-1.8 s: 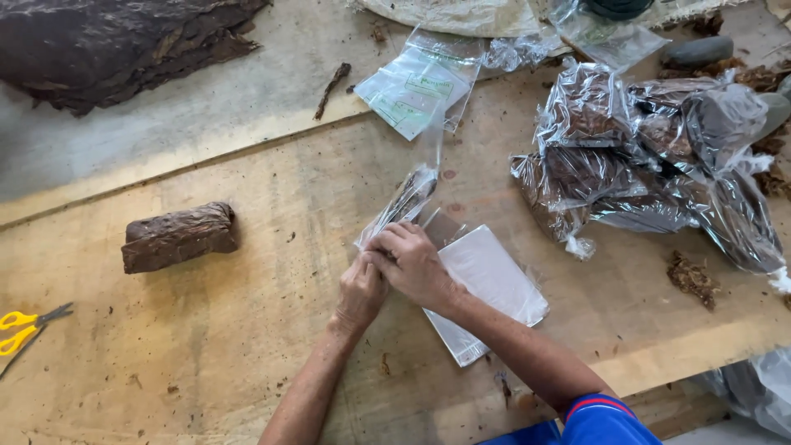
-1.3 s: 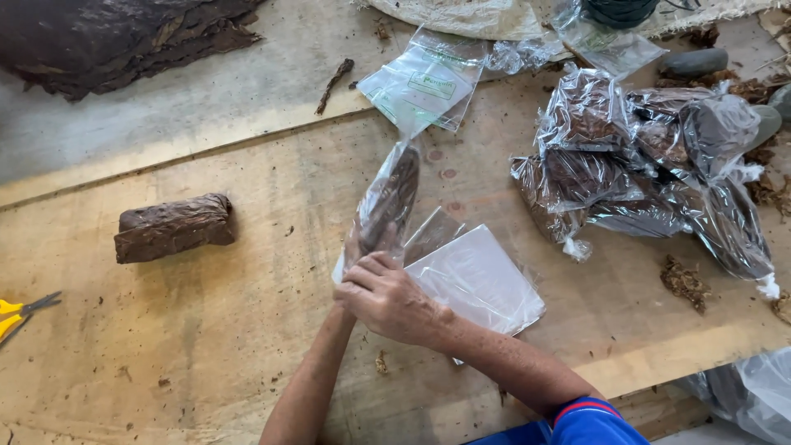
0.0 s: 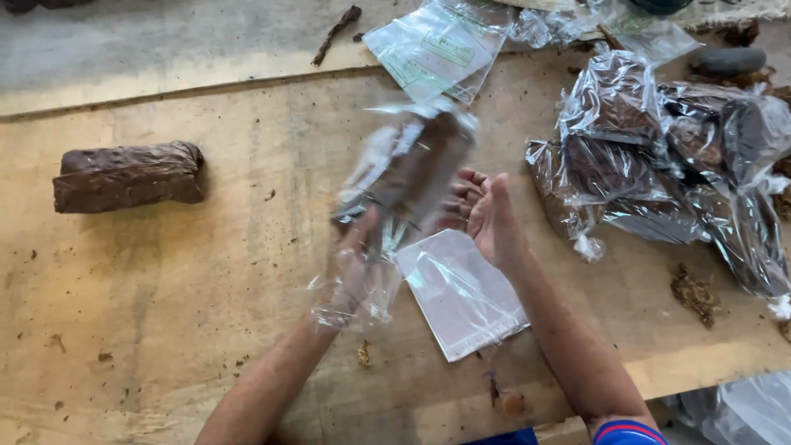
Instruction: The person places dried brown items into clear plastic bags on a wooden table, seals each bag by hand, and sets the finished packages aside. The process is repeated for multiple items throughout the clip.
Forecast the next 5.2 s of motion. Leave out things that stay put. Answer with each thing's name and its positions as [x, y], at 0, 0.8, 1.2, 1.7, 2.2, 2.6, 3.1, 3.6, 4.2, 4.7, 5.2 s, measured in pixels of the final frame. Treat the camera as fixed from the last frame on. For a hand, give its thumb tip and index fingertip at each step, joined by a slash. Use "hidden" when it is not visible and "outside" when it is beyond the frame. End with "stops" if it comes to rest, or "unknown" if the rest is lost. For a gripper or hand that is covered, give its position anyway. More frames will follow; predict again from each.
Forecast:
brown dried leaf bundle: [405, 177] [457, 220] [460, 206] [505, 194] [445, 189] [384, 245] [435, 249] [407, 231] [422, 248] [394, 248] [398, 261]
clear plastic bag: [389, 204] [434, 222] [439, 214] [474, 187] [407, 174] [369, 212] [457, 216] [435, 212] [441, 232] [422, 239] [416, 243]
left hand: [387, 207]/[389, 198] [429, 242]/[429, 208] [422, 227]/[411, 190] [408, 226]/[409, 212] [331, 183]/[345, 188] [337, 168]/[343, 175] [440, 185]/[438, 168] [414, 177]/[406, 177] [424, 194]/[414, 198] [463, 249]/[453, 195] [463, 219]/[432, 149]
right hand: [494, 171]/[462, 174] [469, 201]/[453, 188] [451, 216]/[451, 198] [510, 186]/[497, 178] [551, 188]/[487, 167] [440, 261]/[421, 214] [444, 227]/[449, 203] [515, 180]/[522, 189] [492, 181]/[477, 174] [492, 185]/[464, 180] [504, 198]/[457, 194]

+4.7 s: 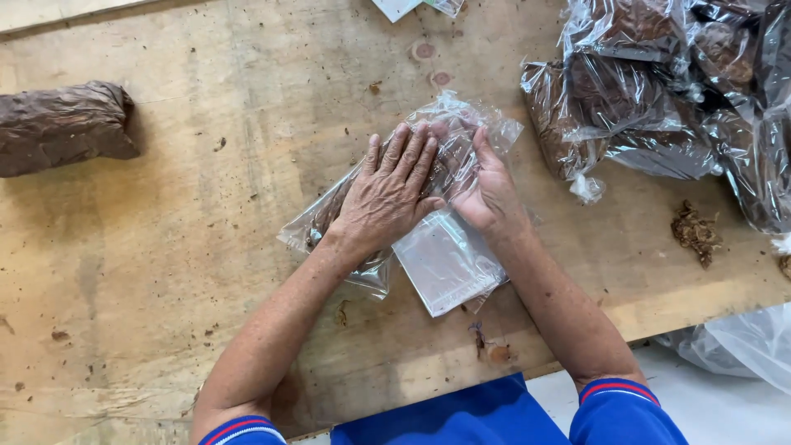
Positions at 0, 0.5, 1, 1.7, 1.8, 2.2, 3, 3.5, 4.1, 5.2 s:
brown dried leaf bundle: [371, 204] [369, 224] [422, 218] [381, 293] [402, 280] [412, 253] [405, 330] [417, 349] [469, 118] [448, 301]
clear plastic bag: [402, 192] [389, 202] [443, 208] [398, 273] [421, 252] [434, 241] [424, 311] [425, 329] [470, 154] [455, 285]
left hand: [447, 201]/[434, 140] [442, 173]/[403, 85] [470, 229]/[469, 202] [504, 218]/[499, 136] [466, 274]/[464, 191] [452, 289]/[447, 213] [455, 225]/[491, 211] [451, 202]/[443, 203] [401, 238]/[411, 218] [470, 247]/[484, 236]
right hand: [480, 126]/[448, 122] [490, 145]/[435, 141] [440, 272]/[423, 177] [405, 212]/[394, 196] [435, 180]/[422, 175] [436, 170]/[427, 179] [439, 255]/[443, 230] [430, 285]/[449, 293] [525, 182]/[538, 155] [492, 215]/[474, 182]

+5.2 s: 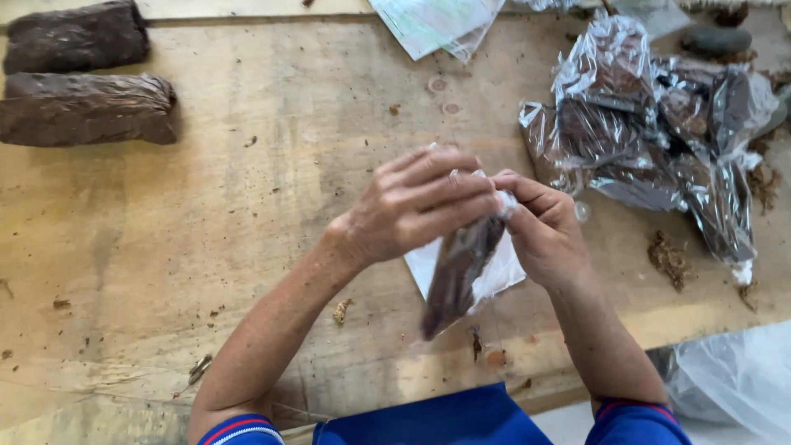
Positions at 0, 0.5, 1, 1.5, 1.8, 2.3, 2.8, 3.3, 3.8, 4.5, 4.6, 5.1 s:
brown dried leaf bundle: [460, 272] hidden hidden hidden hidden hidden hidden [448, 194] [505, 175] [685, 138] [686, 137] [670, 127]
clear plastic bag: [467, 257] [495, 179] [476, 171] [481, 171] [487, 165] [380, 200] [368, 211] [445, 186] [503, 168] [687, 136] [689, 135] [672, 124]
left hand: [489, 209]/[500, 200] [493, 184]/[482, 171] [452, 174]/[452, 183] [453, 178]/[452, 179] [467, 175]/[464, 169] [456, 185]/[453, 178] [447, 188]/[445, 171] [396, 128]/[385, 95] [389, 128]/[384, 109] [398, 139]/[400, 119] [405, 144]/[405, 124] [403, 186]/[384, 181]
right hand: [499, 205]/[483, 179] [491, 181]/[485, 169] [477, 183]/[477, 175] [476, 190]/[471, 184] [489, 168]/[481, 184] [463, 184]/[456, 181] [436, 191]/[448, 163] [426, 209]/[430, 180] [492, 171]/[500, 141] [601, 137]/[653, 121] [606, 136]/[657, 120] [610, 135]/[670, 114]

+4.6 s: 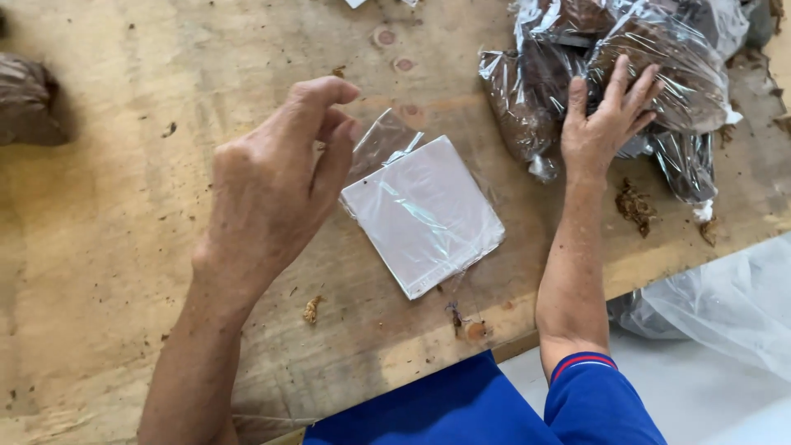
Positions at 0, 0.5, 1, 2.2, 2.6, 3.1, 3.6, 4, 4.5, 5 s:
brown dried leaf bundle: [661, 74] [644, 63] [641, 35] [638, 53] stops
clear plastic bag: [664, 72] [647, 60] [641, 33] [638, 53] stops
clear plastic bag: [405, 179] [397, 164] [351, 114] [397, 177] [415, 222] [362, 213] [374, 251] [380, 246] [375, 254] [377, 255]
left hand: [352, 122]/[348, 96] [362, 159]/[339, 155] [303, 71]/[303, 81] [290, 120]/[293, 131] [314, 127]/[395, 140] [361, 141]/[366, 135] [391, 177]/[391, 178] [400, 173]/[393, 181] [412, 179]/[397, 179] [415, 171]/[390, 189]
right hand: [575, 78]/[627, 55] [580, 78]/[640, 47] [573, 35]/outside [465, 131]/[448, 158] [446, 271]/[426, 285] [431, 228]/[412, 209] [424, 174]/[418, 174] [429, 160]/[436, 192] [417, 183]/[423, 189] [415, 167]/[418, 185]

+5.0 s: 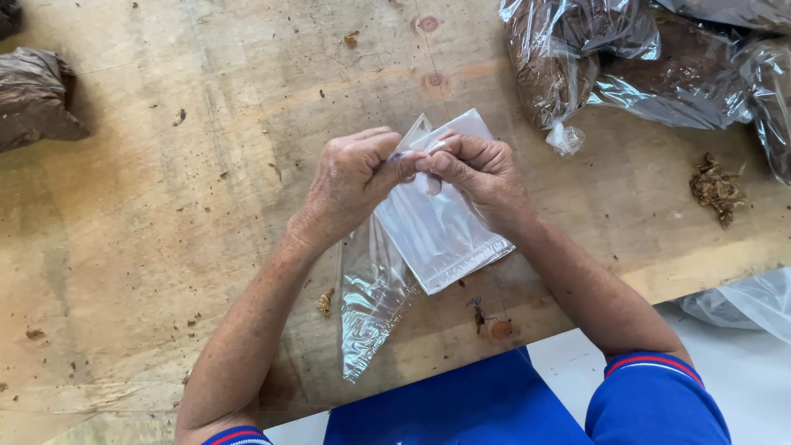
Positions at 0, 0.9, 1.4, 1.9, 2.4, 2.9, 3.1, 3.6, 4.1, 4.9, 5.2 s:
clear plastic bag: [381, 253] [375, 257] [327, 85] [323, 81] [345, 88] [370, 95] [374, 97] [391, 116] [453, 111] [460, 130] [429, 130]
left hand: [423, 159]/[397, 178] [417, 159]/[401, 166] [238, 68]/[167, 10] [438, 161]/[425, 144] [385, 119]/[375, 122] [373, 120]/[366, 113] [389, 131]/[393, 110] [385, 136]/[400, 138] [449, 162]/[438, 144] [464, 175]/[436, 166] [401, 128]/[406, 121]
right hand: [425, 153]/[429, 172] [426, 172]/[442, 176] [482, 121]/[500, 118] [436, 159]/[449, 156] [469, 129]/[462, 141] [427, 135]/[436, 142] [462, 113]/[454, 127] [435, 165]/[450, 138] [486, 100]/[490, 121] [483, 101]/[491, 111] [469, 111]/[466, 139]

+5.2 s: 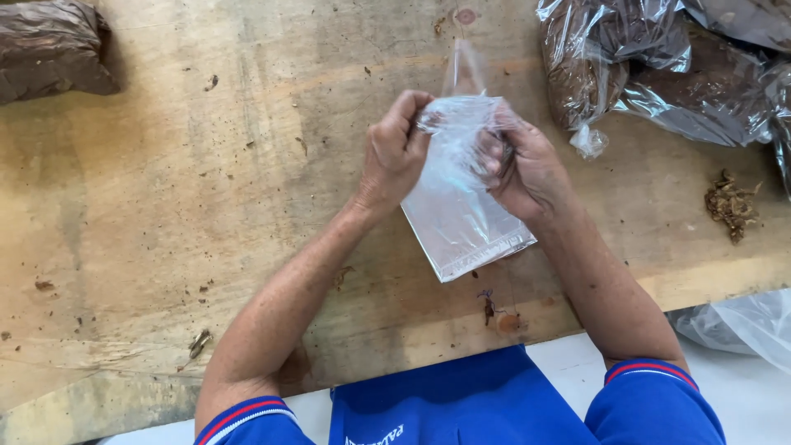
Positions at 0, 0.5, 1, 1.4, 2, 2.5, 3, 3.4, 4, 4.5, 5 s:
clear plastic bag: [460, 124] [443, 132] [516, 144] [501, 118] [410, 109] [476, 105] [460, 102] [452, 107] [453, 106] stops
brown dried leaf bundle: [48, 51] [48, 51] [48, 51] [48, 51] [48, 51] [48, 51] [48, 51] [12, 63] [16, 56] [200, 111] [221, 158]
left hand: [432, 119]/[437, 112] [424, 113]/[423, 132] [507, 205]/[491, 188] [491, 173]/[458, 161] [406, 102]/[389, 107] [435, 125]/[404, 55] [414, 107]/[403, 72] [64, 67]/[2, 7] [28, 94]/[16, 34] [187, 94]/[119, 54] [246, 175]/[205, 140]
right hand: [501, 108]/[496, 136] [445, 156]/[472, 149] [503, 123]/[515, 130] [518, 97]/[515, 110] [428, 176]/[459, 127] [484, 147]/[487, 153] [494, 123]/[516, 121] [483, 135]/[508, 111] [475, 144]/[502, 109] [474, 137]/[497, 110] [477, 129]/[503, 103]

